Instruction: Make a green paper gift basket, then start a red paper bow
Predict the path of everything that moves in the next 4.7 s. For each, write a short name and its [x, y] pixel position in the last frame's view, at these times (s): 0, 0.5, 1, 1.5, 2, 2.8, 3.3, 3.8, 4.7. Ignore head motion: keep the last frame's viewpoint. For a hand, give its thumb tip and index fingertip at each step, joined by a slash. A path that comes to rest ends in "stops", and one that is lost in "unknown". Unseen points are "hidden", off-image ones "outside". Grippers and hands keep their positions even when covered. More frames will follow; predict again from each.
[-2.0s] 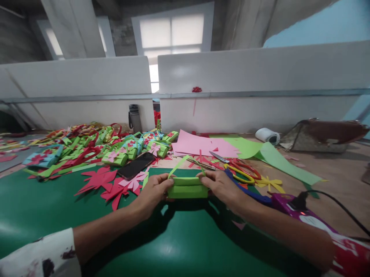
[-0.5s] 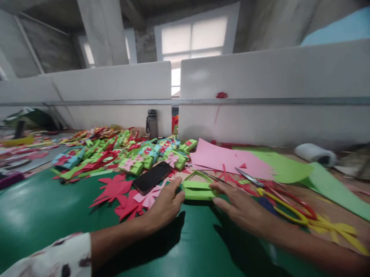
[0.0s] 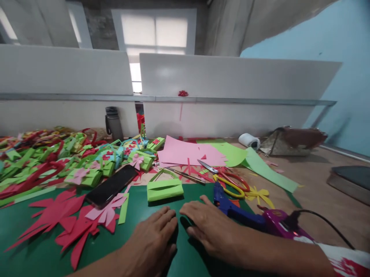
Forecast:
red paper bow cutout: [58, 209] [58, 209] [58, 209] [58, 209] [58, 209] [80, 203] [75, 199] [105, 207] [171, 226]
left hand: [172, 245]/[181, 222] [165, 247]/[167, 245] [129, 237]/[132, 245] unknown
right hand: [191, 232]/[181, 222] [181, 241]/[176, 243] [162, 241]/[152, 251] [130, 217]/[131, 218] [118, 222]/[114, 225] [72, 215]/[76, 212] [68, 211]/[70, 212] unknown

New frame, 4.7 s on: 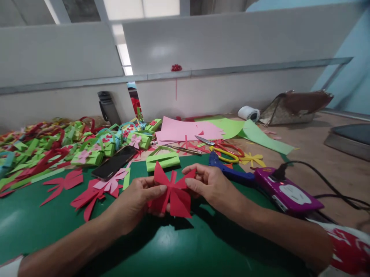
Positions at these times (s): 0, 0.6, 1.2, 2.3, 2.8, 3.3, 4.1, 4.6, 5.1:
red paper bow cutout: [171, 189] [175, 198] [176, 202] [170, 199] [169, 202] stops
blue hot glue gun: [228, 169] [228, 169] [221, 171] [212, 179] [212, 195] [210, 196] [206, 196] [208, 197] [207, 201]
left hand: [171, 186]/[169, 189] [154, 185]/[157, 177] [175, 224]/[172, 222] [167, 221]/[169, 223] [174, 244]/[171, 231] [173, 243]/[169, 234] stops
right hand: [184, 179]/[183, 178] [189, 185]/[181, 175] [231, 169]/[226, 167] [215, 204]/[214, 199] [217, 222]/[220, 220] [215, 225]/[218, 220] [210, 222]/[216, 221] [211, 222]/[214, 217] [213, 226]/[219, 226]

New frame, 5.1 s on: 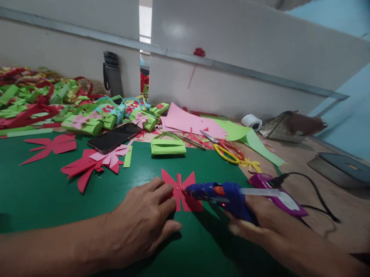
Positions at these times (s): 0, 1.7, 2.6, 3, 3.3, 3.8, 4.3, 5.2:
blue hot glue gun: [223, 195] [274, 158] [232, 164] [231, 152] stops
left hand: [181, 225]/[174, 217] [180, 224]/[174, 219] [178, 220]/[175, 216] [178, 220]/[176, 215] [178, 221]/[176, 215] [178, 222]/[176, 213] [177, 218]/[176, 212] [178, 216]/[176, 210]
right hand: [225, 218]/[225, 218] [278, 180]/[269, 156] [245, 174]/[240, 159] [202, 171]/[199, 171] [198, 174]/[197, 171] [190, 168]/[187, 168] [187, 174]/[183, 178] [187, 183]/[191, 181]

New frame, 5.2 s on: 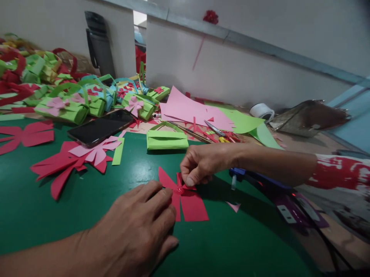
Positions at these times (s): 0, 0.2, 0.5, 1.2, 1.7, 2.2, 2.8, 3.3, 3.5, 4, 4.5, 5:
red paper bow cutout: [181, 191] [181, 191] [181, 191] [181, 190] [180, 191] [181, 190] [181, 192] [186, 194] [186, 194] [186, 193] [186, 196] [185, 199]
left hand: [176, 232]/[175, 221] [177, 234]/[174, 224] [181, 233]/[176, 224] [180, 231]/[176, 223] [180, 231]/[175, 222] [179, 230]/[174, 223] [182, 226]/[177, 216] [180, 194]/[180, 204] [178, 193]/[178, 203] [181, 194]/[177, 204] [180, 196]/[176, 204] [180, 194]/[177, 201]
right hand: [189, 189]/[195, 186] [190, 187]/[193, 188] [189, 188]/[192, 188] [189, 190]/[187, 188] [188, 189]/[187, 188] [188, 188]/[188, 187] [189, 190]/[188, 186] [190, 189]/[190, 186] [190, 188]/[191, 186] [196, 184]/[194, 182] [213, 200]/[212, 201] [203, 199]/[194, 201]

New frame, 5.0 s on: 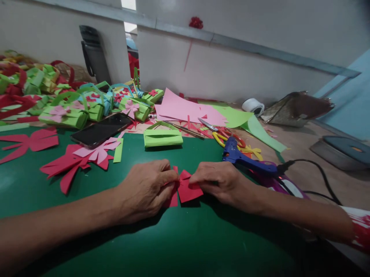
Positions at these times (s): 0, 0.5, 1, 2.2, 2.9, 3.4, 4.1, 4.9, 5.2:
red paper bow cutout: [180, 185] [180, 184] [180, 184] [178, 178] stops
left hand: [175, 181]/[174, 189] [179, 189]/[175, 190] [179, 193]/[174, 187] [172, 189]/[167, 195] [171, 190]/[167, 195] [172, 189]/[167, 196] [171, 189]/[167, 196] [176, 192]/[180, 187] [180, 192]/[179, 190]
right hand: [196, 184]/[188, 187] [195, 190]/[191, 197] [195, 187]/[195, 188] [191, 185]/[195, 187] [187, 181]/[192, 187] stops

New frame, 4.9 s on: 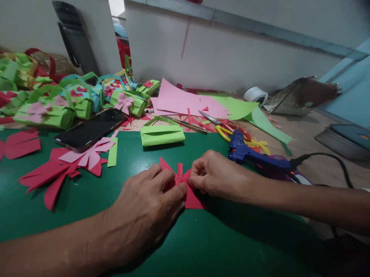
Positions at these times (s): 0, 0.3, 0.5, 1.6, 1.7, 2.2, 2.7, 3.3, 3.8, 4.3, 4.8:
red paper bow cutout: [181, 181] [181, 181] [182, 181] [184, 182] [183, 182] [183, 183] [183, 182] [183, 184] [180, 187] [173, 191] [179, 194]
left hand: [182, 199]/[186, 192] [187, 200]/[185, 195] [188, 202]/[182, 197] [183, 198]/[183, 199] [181, 198]/[183, 199] [181, 204]/[180, 204] [180, 199]/[181, 200] [171, 183]/[165, 193] [170, 177]/[165, 189] [169, 161]/[160, 178] [167, 159]/[155, 172]
right hand: [196, 182]/[199, 189] [196, 182]/[199, 189] [197, 181]/[200, 187] [196, 181]/[202, 186] [196, 182]/[203, 186] [194, 180]/[202, 186] [196, 163]/[207, 179] [211, 216]/[203, 210] [211, 225]/[208, 222] [208, 210]/[200, 203] [209, 198]/[196, 191]

